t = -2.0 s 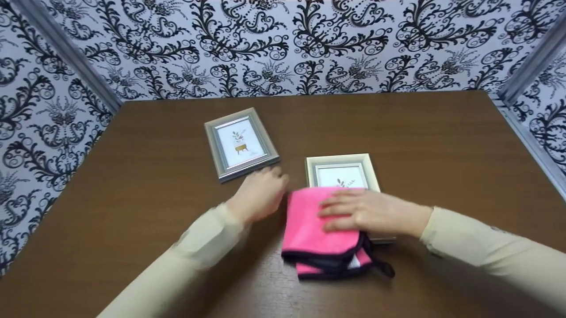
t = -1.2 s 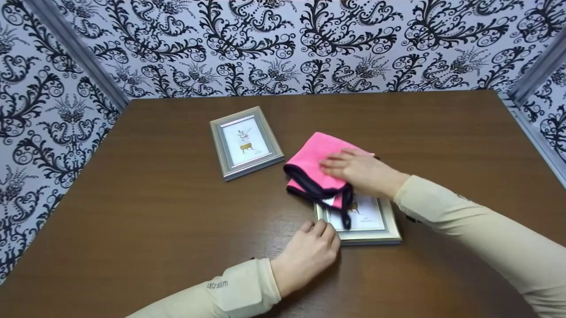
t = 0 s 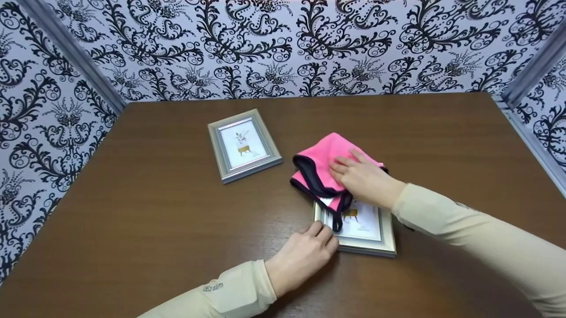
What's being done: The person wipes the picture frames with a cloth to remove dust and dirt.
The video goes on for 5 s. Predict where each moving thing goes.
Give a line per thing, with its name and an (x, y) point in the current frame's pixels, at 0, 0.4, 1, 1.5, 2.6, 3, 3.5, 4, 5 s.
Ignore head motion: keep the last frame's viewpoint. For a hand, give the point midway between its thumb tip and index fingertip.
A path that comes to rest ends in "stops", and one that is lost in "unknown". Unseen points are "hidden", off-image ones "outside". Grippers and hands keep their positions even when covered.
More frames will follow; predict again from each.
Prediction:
pink cloth with black trim: (332, 170) (329, 169) (313, 161) (308, 186) (321, 180) (320, 179) (325, 166) (367, 162) (456, 166)
cream picture frame: (355, 206) (355, 206) (353, 207) (354, 207) (354, 207) (357, 206) (355, 207) (363, 189) (378, 132)
left hand: (328, 245) (330, 244) (326, 244) (328, 244) (328, 246) (329, 247) (327, 244) (334, 229) (367, 161)
right hand: (338, 178) (335, 172) (318, 171) (317, 195) (334, 195) (334, 194) (341, 166) (384, 154) (485, 164)

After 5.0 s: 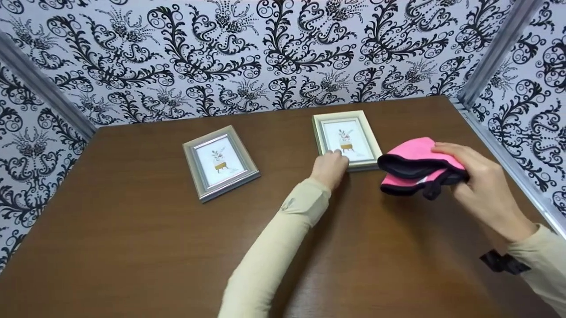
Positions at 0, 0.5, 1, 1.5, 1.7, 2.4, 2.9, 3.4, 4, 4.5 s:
pink cloth with black trim: (420, 166) (412, 184) (399, 188) (392, 189) (388, 191) (383, 195) (378, 194) (324, 166) (301, 165) (295, 167)
silver-grey picture frame: (221, 163) (221, 163) (221, 163) (221, 161) (220, 162) (264, 180) (290, 196) (308, 216) stops
left hand: (342, 168) (335, 156) (266, 159) (215, 188) (213, 195) (253, 218) (278, 239) (297, 263) (298, 267) (295, 260)
right hand: (444, 162) (431, 177) (414, 184) (407, 184) (404, 185) (397, 189) (393, 189) (335, 157) (307, 175) (294, 182)

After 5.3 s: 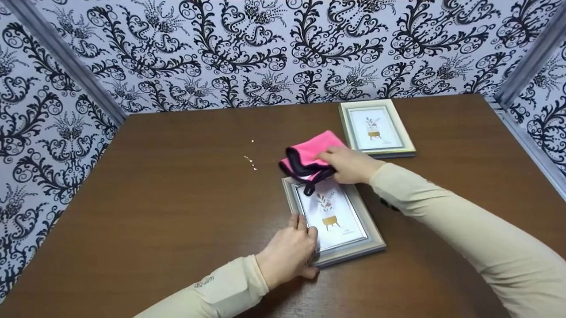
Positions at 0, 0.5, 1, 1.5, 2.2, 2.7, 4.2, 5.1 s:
pink cloth with black trim: (315, 158) (300, 166) (298, 168) (329, 160) (283, 184) (323, 169) (325, 160) (356, 195)
right hand: (326, 171) (295, 180) (303, 180) (326, 177) (291, 198) (336, 182) (337, 173) (366, 215)

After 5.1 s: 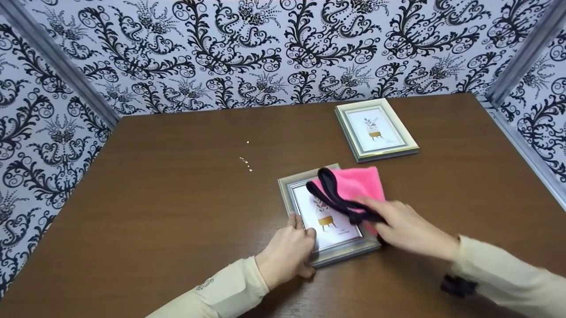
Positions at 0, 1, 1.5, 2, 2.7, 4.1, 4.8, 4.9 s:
pink cloth with black trim: (352, 194) (340, 159) (335, 168) (352, 210) (346, 195) (361, 224) (336, 177) (336, 178)
right hand: (362, 215) (342, 168) (346, 183) (369, 227) (357, 210) (378, 237) (335, 191) (334, 192)

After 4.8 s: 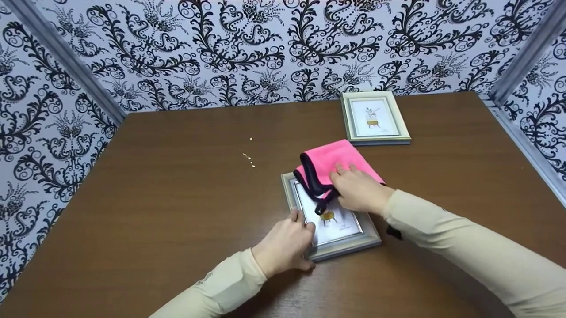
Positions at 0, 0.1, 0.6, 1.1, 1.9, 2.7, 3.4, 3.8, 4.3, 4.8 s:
pink cloth with black trim: (337, 173) (337, 173) (325, 176) (308, 183) (344, 182) (307, 195) (345, 193) (325, 201) (317, 205) (353, 208)
right hand: (336, 187) (335, 188) (321, 199) (308, 203) (340, 210) (317, 211) (344, 217) (322, 225) (325, 222) (354, 233)

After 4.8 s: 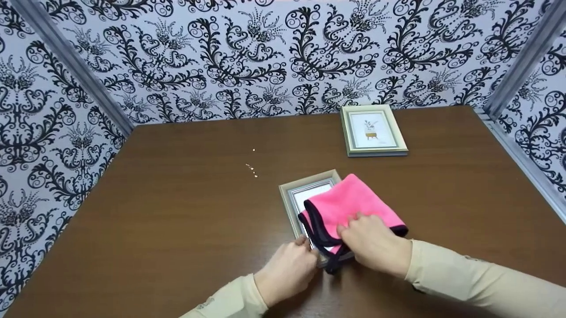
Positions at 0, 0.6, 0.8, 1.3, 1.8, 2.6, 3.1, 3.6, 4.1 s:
pink cloth with black trim: (351, 216) (350, 217) (349, 216) (321, 226) (338, 216) (330, 220) (332, 227) (350, 223) (324, 235)
left hand: (314, 264) (287, 188) stops
right hand: (353, 241) (352, 241) (348, 239) (328, 243) (347, 233) (330, 240) (345, 242) (351, 246) (333, 255)

